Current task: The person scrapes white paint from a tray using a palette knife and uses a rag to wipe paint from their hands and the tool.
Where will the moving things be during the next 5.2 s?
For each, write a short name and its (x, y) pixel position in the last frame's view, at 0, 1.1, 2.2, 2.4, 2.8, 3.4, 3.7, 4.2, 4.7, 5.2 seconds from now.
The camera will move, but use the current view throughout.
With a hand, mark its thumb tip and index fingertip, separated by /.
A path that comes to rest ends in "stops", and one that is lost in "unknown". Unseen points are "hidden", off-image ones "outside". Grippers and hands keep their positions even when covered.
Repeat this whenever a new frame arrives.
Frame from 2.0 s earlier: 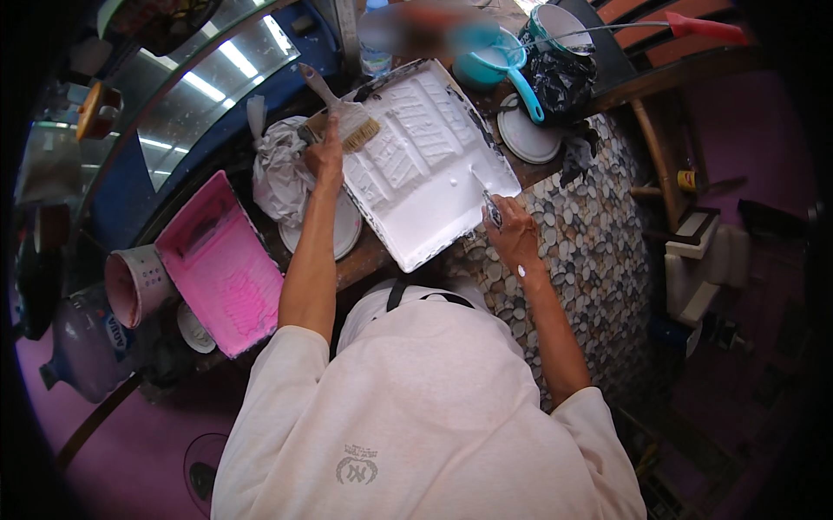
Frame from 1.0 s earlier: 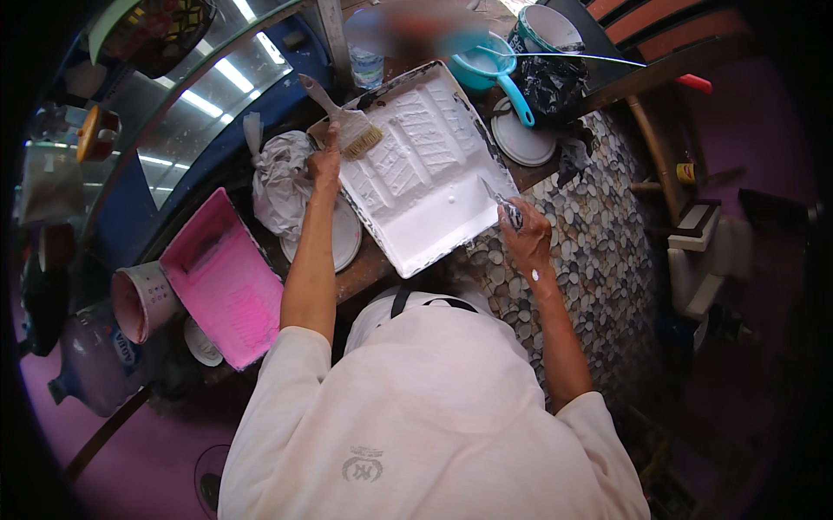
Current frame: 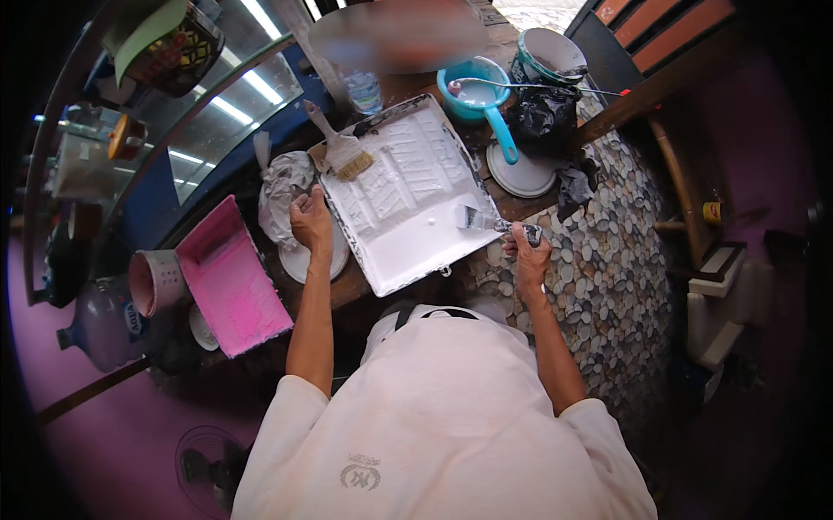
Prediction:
white plastic bag of paste: (284, 192) (300, 196) (223, 203) (197, 224) (237, 231) (431, 330) (472, 351) (493, 357) (470, 351) (461, 343)
left hand: (324, 187)/(311, 203) (298, 181)/(295, 177) (198, 196)/(202, 204) (177, 213)/(180, 220) (231, 270)/(233, 264) (430, 358)/(406, 269) (476, 333)/(481, 303) (491, 334)/(510, 331) (477, 321)/(500, 324) (469, 309)/(480, 320)
right hand: (519, 227)/(515, 229) (515, 284)/(518, 277) (275, 251)/(287, 187) (248, 266)/(255, 173) (253, 294)/(258, 216) (430, 328)/(424, 300) (474, 311)/(468, 299) (481, 308)/(483, 300) (452, 297)/(456, 286) (446, 285)/(451, 277)

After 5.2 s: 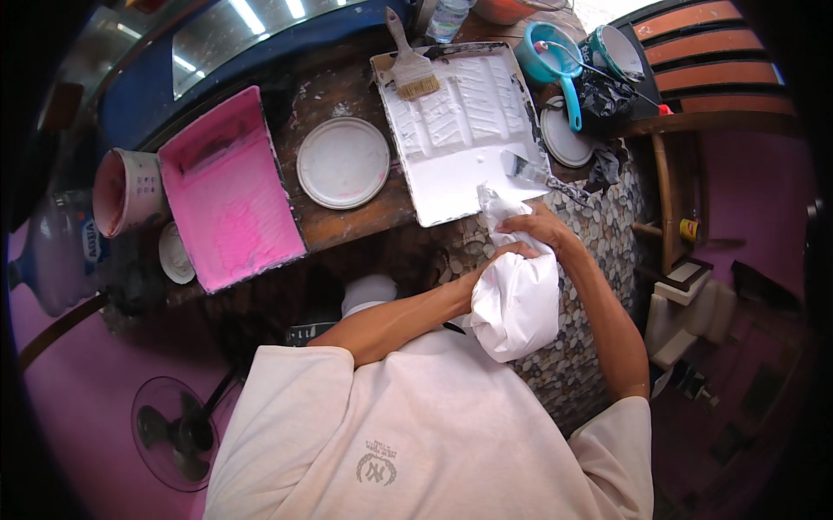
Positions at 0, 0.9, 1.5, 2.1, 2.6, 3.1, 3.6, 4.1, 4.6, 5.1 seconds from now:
white plastic bag of paste: (515, 289) (543, 284) (544, 279) (547, 272) (551, 274) (553, 275) (554, 277) (558, 279) (554, 280) (541, 276)
left hand: (533, 253)/(541, 266) (559, 230)/(574, 246) (555, 231)/(565, 245) (557, 222)/(570, 234) (561, 221)/(572, 237) (564, 232)/(570, 245) (561, 237)/(565, 246) (564, 238)/(568, 249) (565, 235)/(566, 248) (552, 232)/(551, 236)
right hand: (501, 228)/(501, 221) (508, 223)/(536, 199) (516, 205)/(523, 202) (512, 199)/(530, 194) (506, 189)/(529, 197) (512, 173)/(524, 191) (513, 188)/(521, 186) (513, 197)/(526, 192) (521, 181)/(527, 180) (520, 173)/(525, 173)

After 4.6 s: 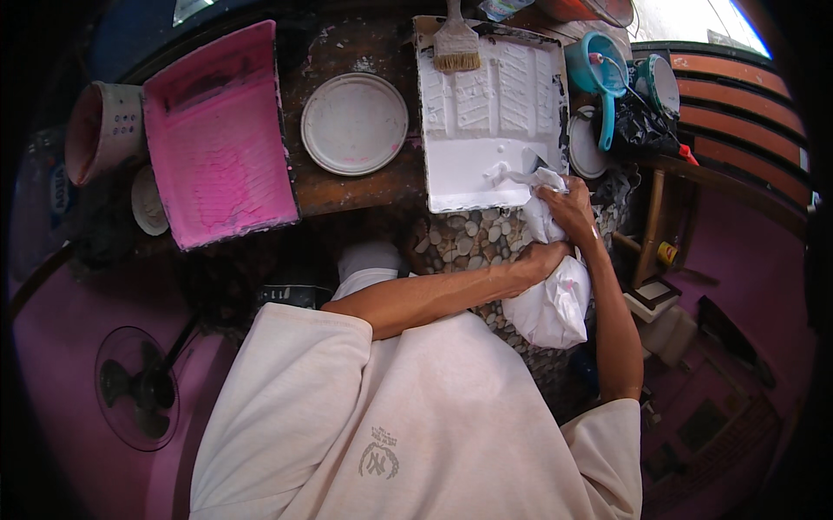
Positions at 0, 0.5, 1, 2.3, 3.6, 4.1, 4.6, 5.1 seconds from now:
white plastic bag of paste: (549, 291) (538, 285) (538, 287) (544, 275) (357, 88) (327, 90) (354, 107) (354, 107)
left hand: (569, 250)/(565, 260) (559, 245)/(553, 245) (554, 251)/(548, 248) (554, 235)/(554, 240) (376, 104)/(358, 81) (324, 120)/(317, 85) (314, 124)/(310, 87) (432, 207)/(412, 177)
right hand: (541, 188)/(547, 186) (545, 181)/(548, 180) (538, 182)/(543, 172) (527, 177)/(536, 169) (404, 130)/(394, 54) (376, 127)/(354, 88) (487, 171)/(569, 122) (604, 182)/(632, 179)

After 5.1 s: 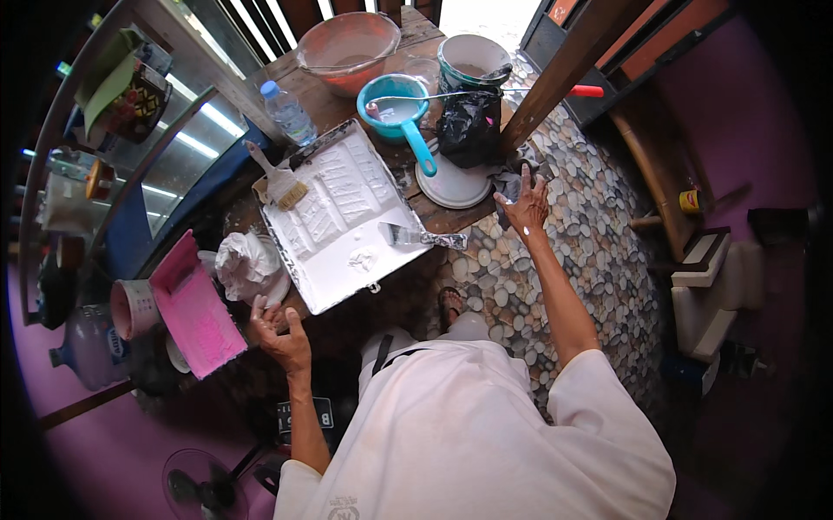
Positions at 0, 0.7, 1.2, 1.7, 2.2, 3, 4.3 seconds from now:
gray rag: (512, 183) (552, 227) (548, 250) (547, 286) (543, 287) (547, 260) (535, 223)
left hand: (288, 309)/(262, 296) (553, 224)/(552, 219) (551, 254)/(553, 253) (578, 295)/(576, 293) (572, 279)/(574, 278) (566, 239)/(577, 256) (571, 259)/(554, 257)
right hand: (500, 193)/(527, 166) (560, 245)/(584, 211) (555, 296)/(593, 210) (560, 285)/(584, 207) (573, 283)/(619, 235) (569, 288)/(634, 227) (575, 288)/(600, 239)

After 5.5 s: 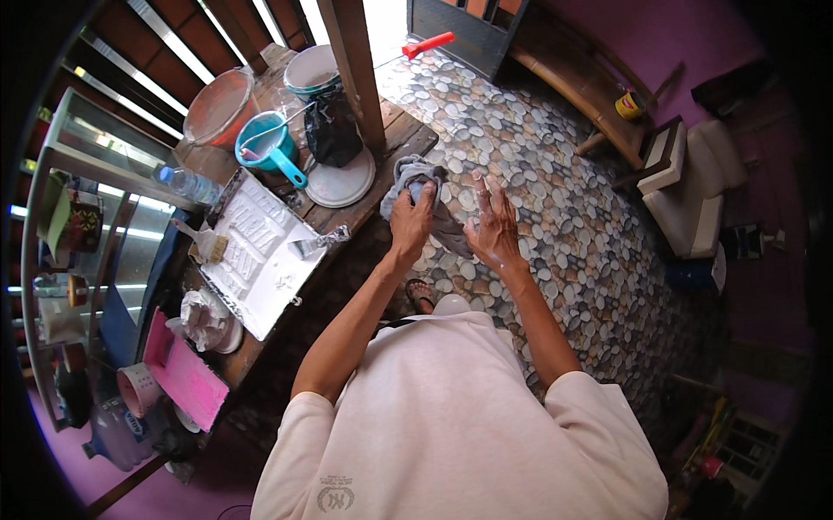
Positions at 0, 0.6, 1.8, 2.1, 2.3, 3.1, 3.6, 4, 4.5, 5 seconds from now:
metal putty knife: (320, 242) (320, 242) (320, 242) (320, 242) (320, 242) (315, 245) (271, 267) (271, 275) (262, 283) (257, 281)
gray rag: (422, 190) (421, 196) (464, 203) (451, 201) (422, 167) (403, 162) stops
left hand: (431, 186)/(424, 200) (438, 197)/(433, 209) (471, 210)/(460, 218) (440, 239)/(437, 234) (380, 282)/(378, 273) (248, 338)/(252, 341) (191, 244)/(181, 247) (192, 248)/(198, 260) (193, 238)/(208, 246) (189, 242)/(208, 260)
right hand: (476, 218)/(480, 176) (466, 244)/(450, 215) (484, 216)/(462, 215) (459, 211)/(464, 209) (448, 157)/(464, 150) (345, 239)/(355, 227) (308, 264)/(306, 250) (307, 272)/(308, 260) (298, 284)/(301, 278) (295, 280)/(296, 276)

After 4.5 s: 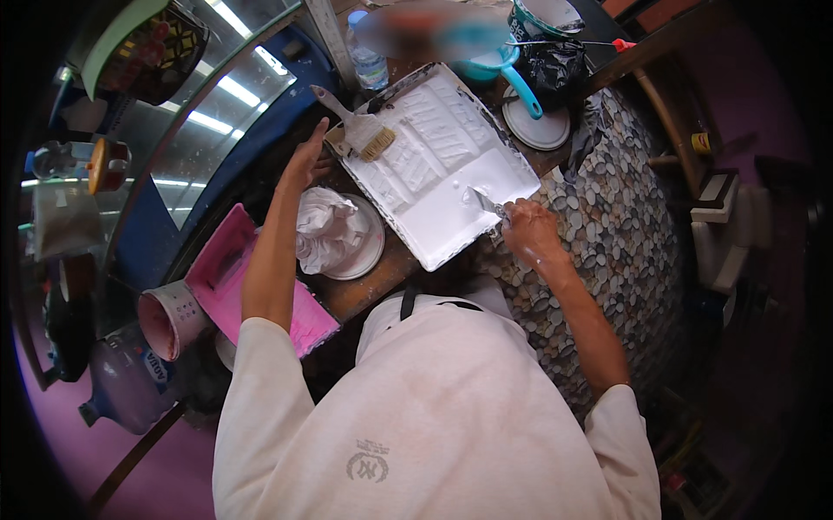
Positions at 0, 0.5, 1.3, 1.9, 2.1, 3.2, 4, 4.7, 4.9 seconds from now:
metal putty knife: (491, 205) (483, 201) (491, 203) hidden hidden (481, 203) (481, 221) (483, 213) (490, 194)
left hand: (326, 121)/(325, 140) (325, 125)/(327, 156) (381, 187)/(386, 193) (574, 162)/(565, 153) (569, 150)/(561, 145) (399, 241)/(398, 236) (416, 239)/(410, 232) stops
right hand: (514, 218)/(514, 212) (511, 212)/(508, 207) (511, 211)/(509, 207) (497, 230)/(496, 225) (510, 225)/(509, 205) (498, 211)/(496, 209) (500, 230)/(499, 226) (511, 221)/(504, 214) (510, 204)/(501, 197)

